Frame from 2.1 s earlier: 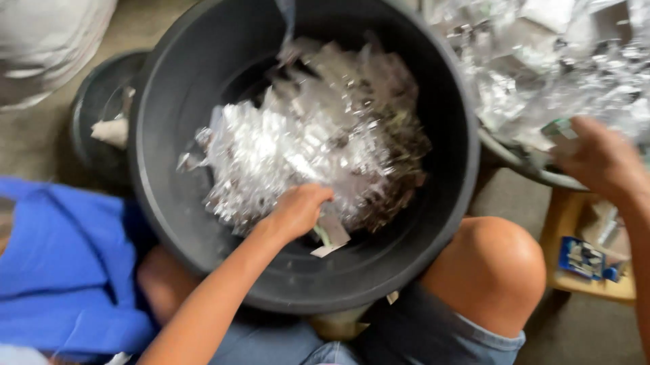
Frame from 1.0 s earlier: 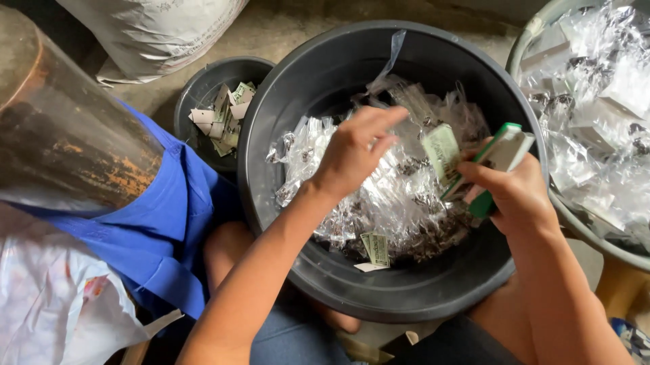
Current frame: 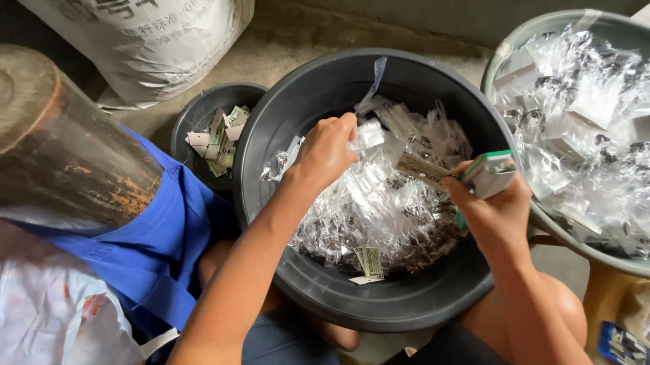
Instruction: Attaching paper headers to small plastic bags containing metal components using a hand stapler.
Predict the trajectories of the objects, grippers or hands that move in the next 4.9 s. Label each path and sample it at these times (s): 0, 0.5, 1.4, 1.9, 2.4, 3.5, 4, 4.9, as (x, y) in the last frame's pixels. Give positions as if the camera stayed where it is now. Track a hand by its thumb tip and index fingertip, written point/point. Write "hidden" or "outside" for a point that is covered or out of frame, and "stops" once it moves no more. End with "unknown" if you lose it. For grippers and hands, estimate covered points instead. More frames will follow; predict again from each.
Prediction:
green and white hand stapler: (485, 180) (460, 198) (452, 202) (480, 177) (480, 183) (439, 178) (488, 152) (483, 159)
printed paper header card: (422, 168) (400, 184) (395, 182) (406, 174) (399, 183) (404, 208) (401, 158) (432, 157)
small clear bag of metal parts: (368, 140) (370, 150) (393, 116) (396, 154) (404, 205) hidden (398, 188) (416, 181)
left hand: (357, 160)/(348, 143) (383, 129)/(371, 122) (395, 142)/(391, 111) (394, 165)/(374, 138) (411, 198)/(417, 185) (420, 219)/(409, 212) (404, 169)/(407, 163) (326, 138)/(326, 141)
right hand: (446, 182)/(458, 172) (427, 197)/(439, 187) (418, 196)/(433, 190) (424, 166)/(447, 167) (431, 179)/(461, 172) (442, 142)/(435, 169) (459, 148)/(473, 137) (449, 161)/(460, 153)

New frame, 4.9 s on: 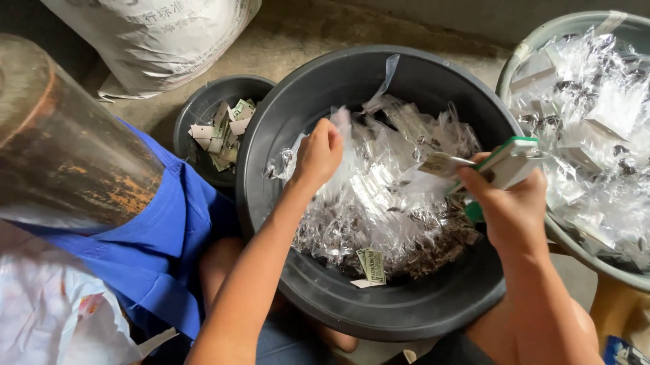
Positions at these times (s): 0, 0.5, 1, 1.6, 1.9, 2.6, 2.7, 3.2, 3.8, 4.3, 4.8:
green and white hand stapler: (500, 170) (501, 163) (499, 183) (462, 191) (499, 175) (524, 192) (514, 188) (490, 176) (507, 164) (527, 171) (501, 177)
printed paper header card: (445, 165) (430, 152) (440, 187) (414, 193) (420, 192) (444, 185) (440, 191) (430, 201) (411, 179) (466, 157) (433, 166)
small clear bag of metal parts: (427, 190) (417, 180) hidden hidden hidden (424, 227) (423, 231) (427, 231) (402, 213) (441, 170) (417, 190)
small clear bag of metal parts: (341, 132) (381, 109) (388, 121) (412, 145) (424, 183) (424, 227) (423, 231) (427, 231) (402, 213) (441, 170) (417, 190)
left hand: (334, 139)/(333, 142) (384, 106)/(356, 80) (385, 122)/(379, 103) (399, 151)/(399, 140) (437, 224)/(415, 168) (432, 222)/(448, 193) (417, 203)/(428, 198) (426, 211)/(422, 203) (402, 186)/(406, 175) (316, 177)/(315, 174) (328, 118)/(328, 129)
right hand: (463, 170)/(475, 163) (456, 159)/(475, 155) (462, 195)/(478, 179) (433, 199)/(460, 189) (460, 177)/(488, 166) (468, 197)/(488, 184) (493, 179)/(501, 167) (473, 160)/(474, 169) (468, 169)/(469, 158) (489, 168)/(500, 163) (461, 181)/(470, 173)

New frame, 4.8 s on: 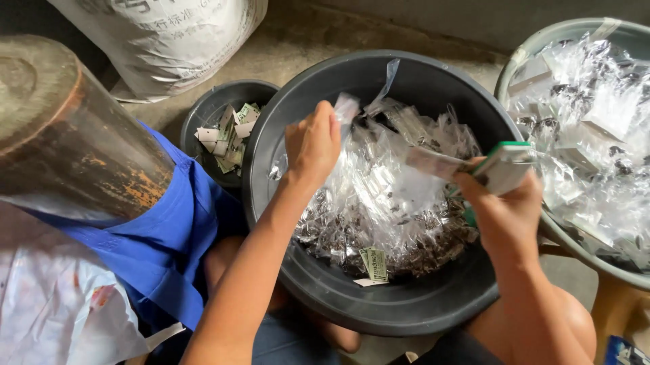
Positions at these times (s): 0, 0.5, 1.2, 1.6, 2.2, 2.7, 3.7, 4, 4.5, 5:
green and white hand stapler: (500, 172) (489, 159) (498, 172) (465, 148) (453, 163) (485, 159) (521, 169) (469, 192) (442, 197) (457, 209)
printed paper header card: (435, 163) (419, 159) (422, 179) (415, 189) (399, 191) (402, 184) (387, 174) (414, 173) (403, 178) (409, 202)
small clear bag of metal parts: (419, 187) (415, 197) (405, 217) (405, 221) (405, 226) (401, 218) (383, 211) (401, 213) hidden hidden
small clear bag of metal parts: (343, 120) (413, 150) (406, 214) (412, 225) (405, 226) (401, 218) (383, 211) (401, 213) (403, 208) (391, 146)
left hand: (333, 119)/(332, 128) (430, 180)/(406, 155) (415, 183)/(418, 172) (431, 197)/(426, 184) (411, 196)/(404, 193) (404, 196)/(398, 189) (378, 183)/(371, 174) (407, 187)/(382, 168) (385, 204)/(378, 194) (417, 215)/(422, 154)
right hand: (461, 177)/(470, 169) (435, 162)/(456, 156) (462, 161)/(474, 159) (448, 122)/(448, 153) (454, 131)/(448, 159) (508, 135)/(471, 147) (493, 149)/(491, 153) (424, 191)/(441, 184) (425, 195)/(441, 188) (426, 209)/(435, 204)

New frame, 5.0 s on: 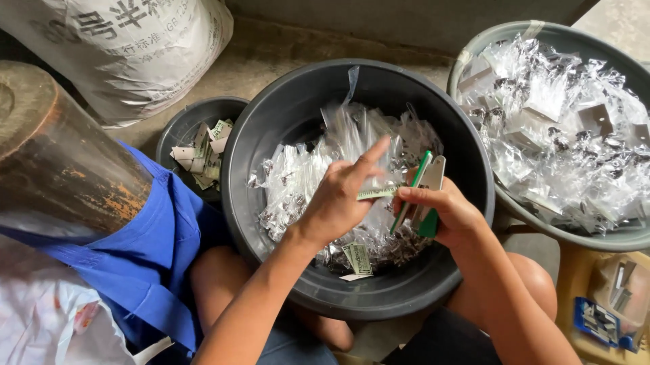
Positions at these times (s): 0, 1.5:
left hand: (386, 203)/(383, 145) (367, 250)/(372, 240)

